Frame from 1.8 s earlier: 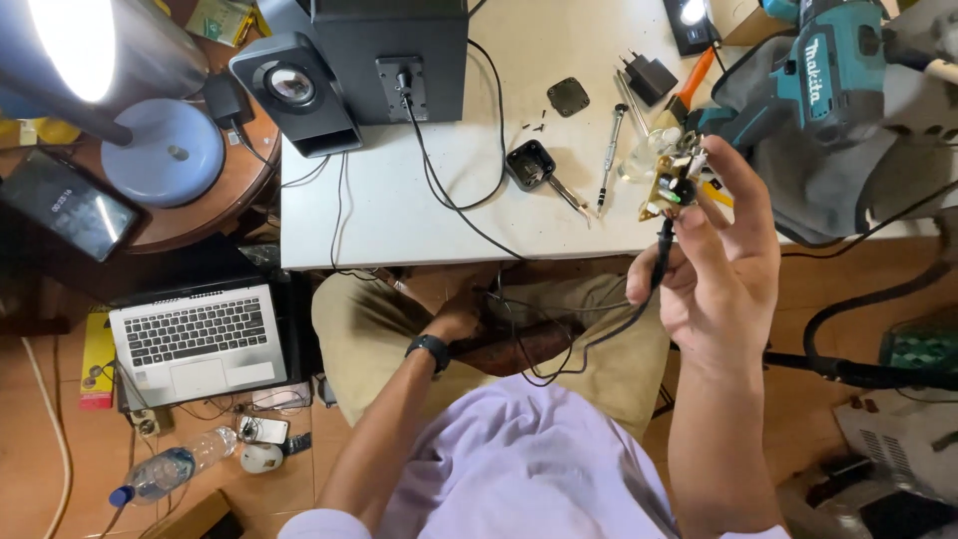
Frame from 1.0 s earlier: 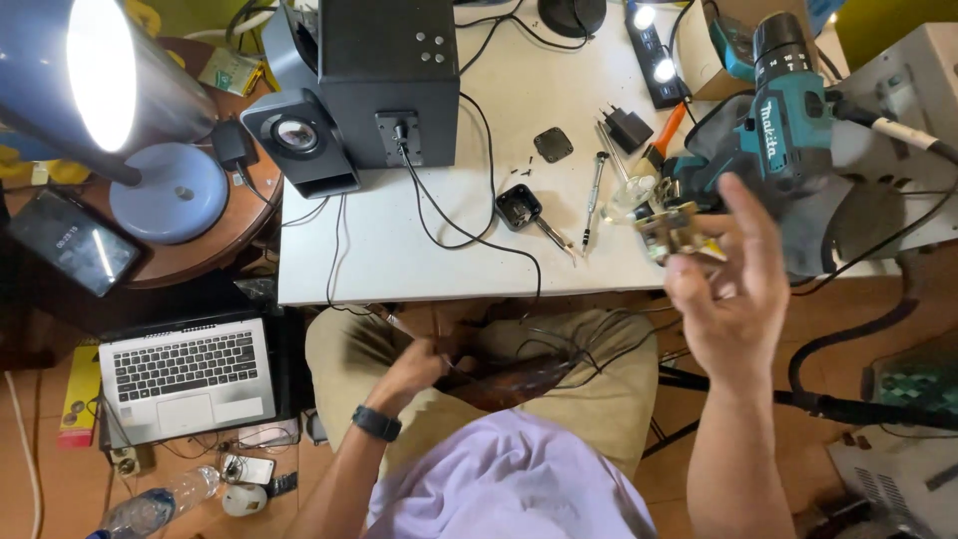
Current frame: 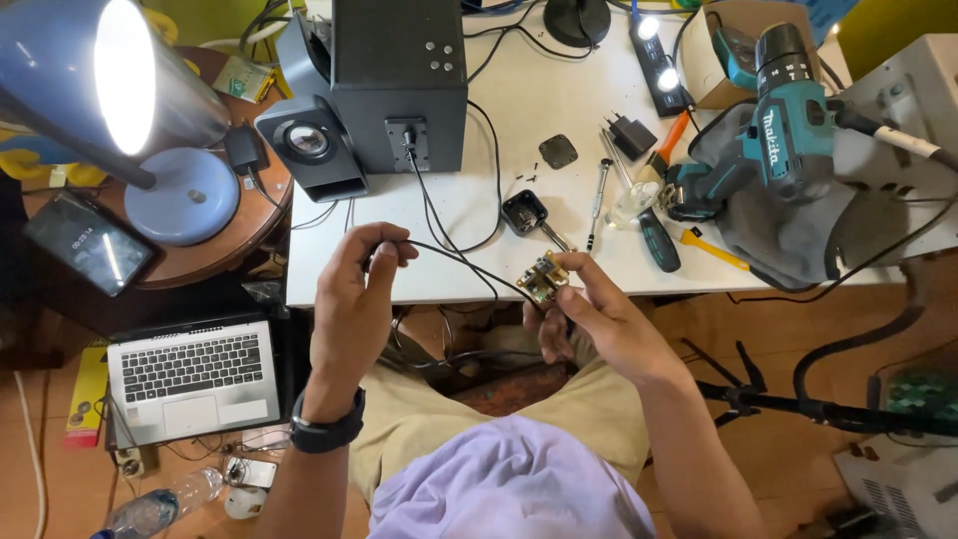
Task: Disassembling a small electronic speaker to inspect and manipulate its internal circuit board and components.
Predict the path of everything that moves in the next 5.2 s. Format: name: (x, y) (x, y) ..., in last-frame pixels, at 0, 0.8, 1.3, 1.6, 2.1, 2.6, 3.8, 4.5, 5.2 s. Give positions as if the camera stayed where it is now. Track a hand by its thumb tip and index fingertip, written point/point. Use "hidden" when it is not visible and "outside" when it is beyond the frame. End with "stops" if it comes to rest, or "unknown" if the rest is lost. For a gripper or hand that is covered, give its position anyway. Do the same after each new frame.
small circuit board with attached cable: (542, 279) (548, 255) (511, 297) (508, 284) (513, 276) (526, 288) (536, 274) (536, 279) (538, 282)
thin black audio cable with plug: (442, 252) (461, 233) (464, 301) (432, 293) (428, 256) (429, 247) (459, 243) (480, 246) (481, 244)
left hand: (384, 251)/(407, 235) (474, 282)/(494, 308) (505, 310)/(513, 322) (503, 305)/(510, 258) (459, 263)/(471, 245) (473, 258)/(473, 246) (502, 261)/(495, 251) (512, 267)/(514, 253) (508, 266)/(513, 257)
right hand: (566, 289)/(547, 272) (562, 267)/(544, 246) (528, 307)/(508, 293) (523, 291)/(507, 276) (516, 289)/(498, 263) (540, 296)/(531, 266) (550, 285)/(540, 257) (555, 288)/(546, 261) (562, 291)/(549, 260)

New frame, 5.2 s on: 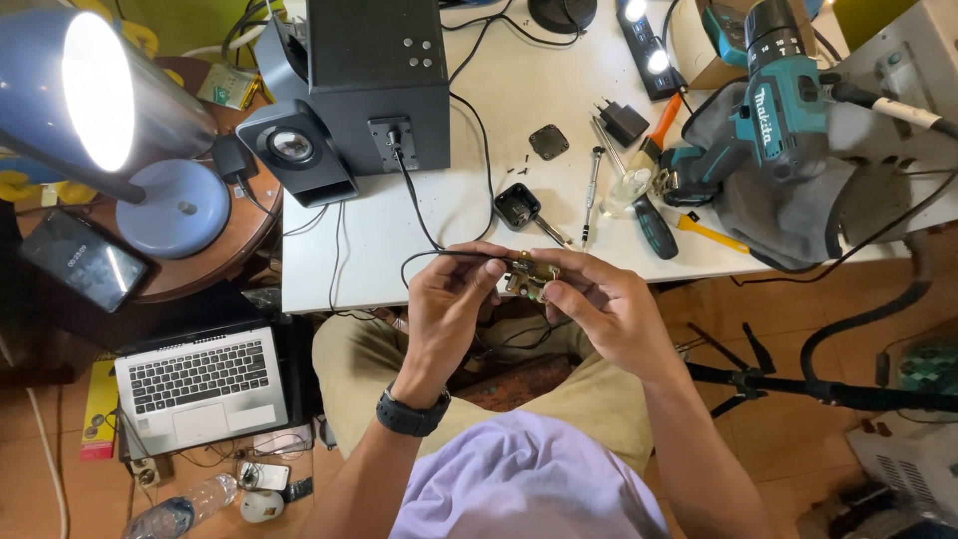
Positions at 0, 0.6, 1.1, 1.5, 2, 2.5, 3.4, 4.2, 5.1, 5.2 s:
small circuit board with attached cable: (528, 279) (546, 275) (546, 280) (544, 261) (545, 248) (534, 255) (515, 212) (521, 211) (524, 222) (524, 223)
thin black audio cable with plug: (446, 252) (436, 245) (448, 248) (427, 226) (432, 239) stops
left hand: (497, 263)/(503, 254) (479, 254)/(484, 250) (494, 262)/(499, 254) (456, 232)/(463, 228) (500, 372)/(489, 391) (524, 300)/(505, 234) (513, 233)/(501, 192) (515, 234)/(503, 193) (514, 234)/(511, 216) (509, 229)/(509, 218)
right hand: (553, 286)/(539, 255) (570, 283)/(555, 249) (566, 296)/(556, 260) (555, 299)/(553, 238) (556, 283)/(551, 219) (550, 289)/(544, 227) (526, 237)/(530, 197) (529, 242)/(533, 201) (530, 237)/(526, 205) (527, 238)/(523, 206)

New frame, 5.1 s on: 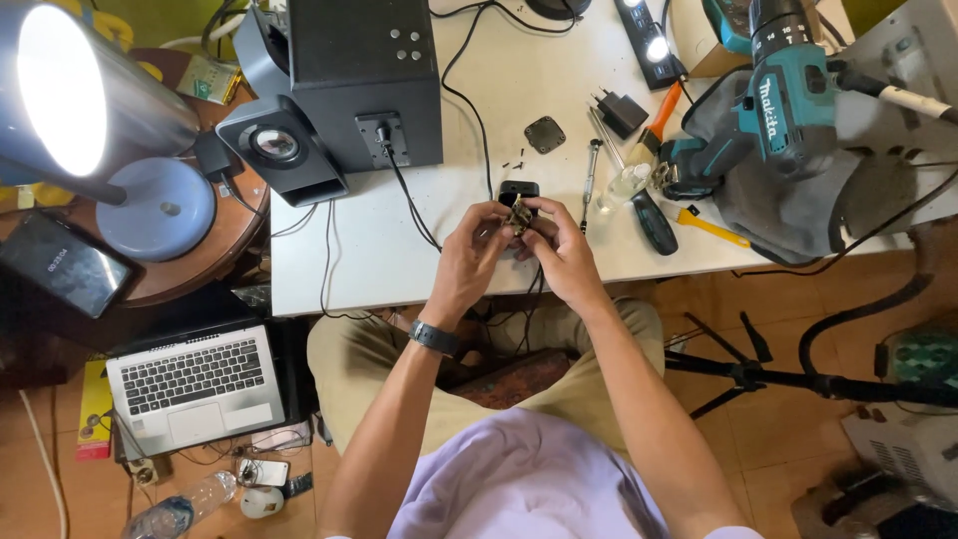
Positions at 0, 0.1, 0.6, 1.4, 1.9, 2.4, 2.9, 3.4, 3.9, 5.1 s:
left hand: (511, 230)/(507, 211) (505, 224)/(506, 213) (506, 229)/(502, 221) (497, 219)/(504, 208) (496, 221)/(504, 206) (500, 226)/(501, 216) (500, 225)/(497, 214) (501, 224)/(493, 215) (500, 226)/(496, 208) (490, 227)/(488, 201)
right hand: (527, 232)/(523, 200) (525, 233)/(520, 200) (529, 232)/(519, 203) (534, 234)/(528, 205) (534, 238)/(524, 211) (536, 236)/(531, 204) (533, 235)/(532, 205) (527, 239)/(530, 206) (527, 237)/(532, 206) (546, 230)/(548, 206)

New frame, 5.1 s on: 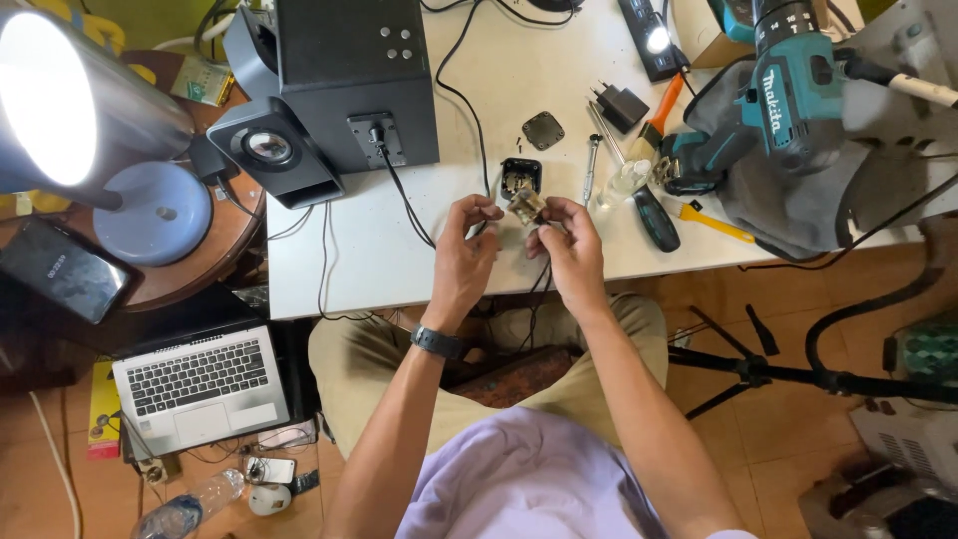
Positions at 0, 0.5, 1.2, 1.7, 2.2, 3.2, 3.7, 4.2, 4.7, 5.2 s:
small circuit board with attached cable: (525, 207) (546, 199) (526, 194) (526, 194) (524, 192) (518, 191) (527, 197) (546, 190) (525, 194) (520, 198)
small black plastic casing: (521, 177) (524, 184) (517, 191) (520, 195) (518, 197) (510, 199) (508, 193) (513, 191) (510, 199) (514, 200)
left hand: (487, 226)/(485, 200) (512, 208)/(515, 198) (518, 223)/(505, 170) (529, 224)/(509, 177) (527, 226)/(505, 184) (522, 226)/(496, 180) (523, 222)/(496, 182) (524, 213)/(495, 175) (528, 218)/(503, 177) (525, 225)/(506, 180)
right hand: (544, 228)/(547, 203) (556, 223)/(563, 198) (543, 216)/(549, 191) (536, 203)/(538, 179) (529, 202)/(538, 184) (536, 197)/(537, 177) (535, 205)/(537, 184) (552, 204)/(563, 173) (538, 208)/(531, 172) (531, 226)/(523, 190)

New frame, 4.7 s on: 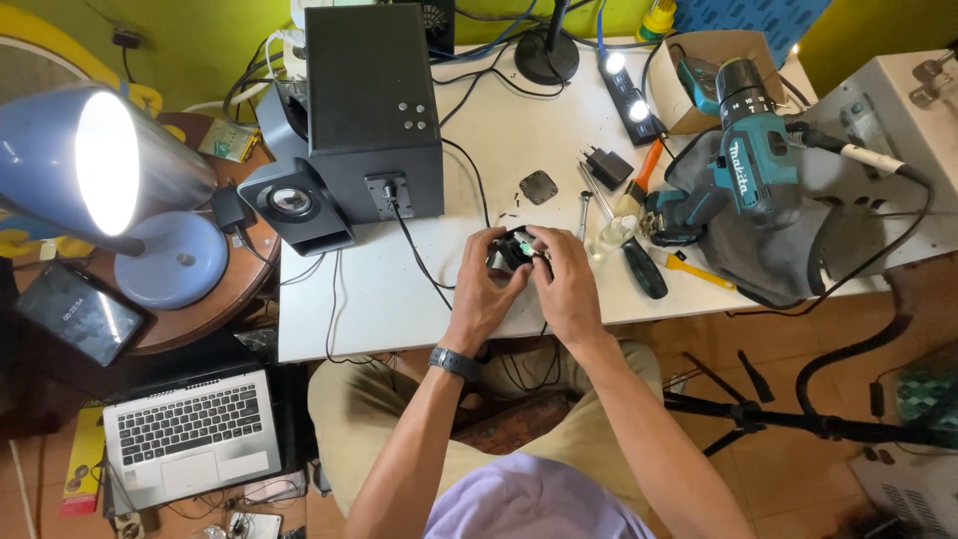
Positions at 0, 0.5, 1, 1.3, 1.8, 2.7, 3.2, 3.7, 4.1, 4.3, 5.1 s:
left hand: (527, 266)/(504, 229) (524, 272)/(507, 232) (522, 273)/(507, 230) (523, 271)/(504, 230) (519, 271)/(493, 229) (518, 262)/(494, 221) (525, 271)/(499, 226) (522, 271)/(497, 226) (516, 271)/(493, 225) (520, 273)/(494, 228) (504, 257)/(500, 231)
right hand: (536, 257)/(530, 225) (530, 273)/(523, 241) (531, 259)/(533, 236) (532, 256)/(545, 234) (526, 258)/(537, 243) (528, 253)/(535, 238) (534, 253)/(534, 237) (531, 253)/(531, 238) (527, 253)/(528, 237) (529, 253)/(530, 237) (539, 253)/(538, 237)

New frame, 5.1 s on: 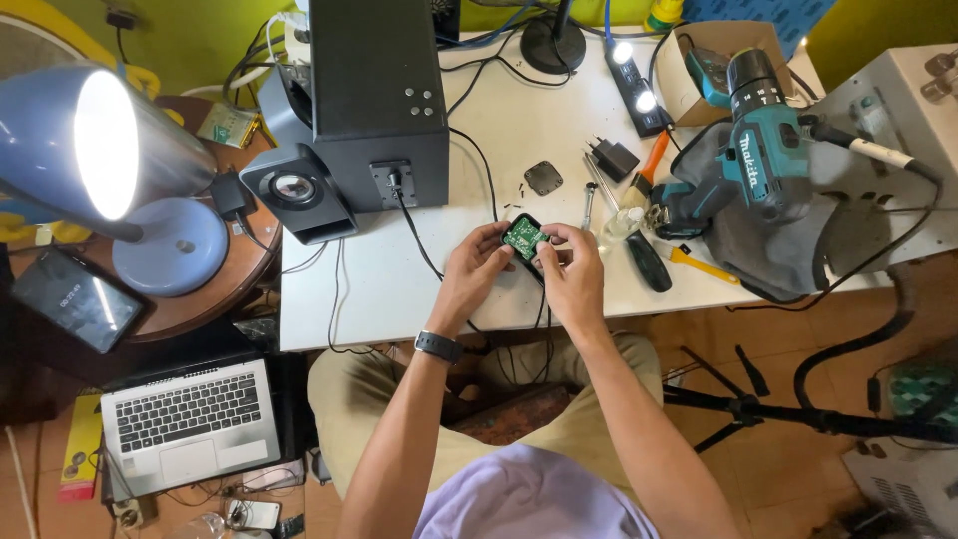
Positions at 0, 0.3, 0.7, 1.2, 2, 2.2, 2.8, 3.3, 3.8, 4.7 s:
small circuit board with attached cable: (524, 237) (522, 236) (524, 237) (525, 238) (515, 234) (517, 236) (519, 233) (525, 231) (534, 195) (554, 129)
small black plastic casing: (524, 238) (522, 237) (524, 239) (525, 239) (515, 236) (517, 238) (519, 235) (525, 234) (533, 200) (554, 131)
left hand: (510, 248)/(505, 221) (508, 249)/(506, 222) (511, 251)/(510, 223) (513, 251)/(509, 224) (520, 259)/(505, 222) (520, 258)/(511, 217) (508, 254)/(505, 213) (513, 239)/(511, 214) (518, 195)/(518, 179) (544, 144)/(546, 128)
right hand: (545, 244)/(544, 228) (545, 243)/(546, 229) (545, 242)/(546, 228) (546, 243)/(546, 227) (537, 250)/(541, 234) (533, 248)/(542, 236) (534, 246)/(545, 234) (528, 273)/(544, 250) (524, 302)/(524, 288) (568, 189)/(571, 193)

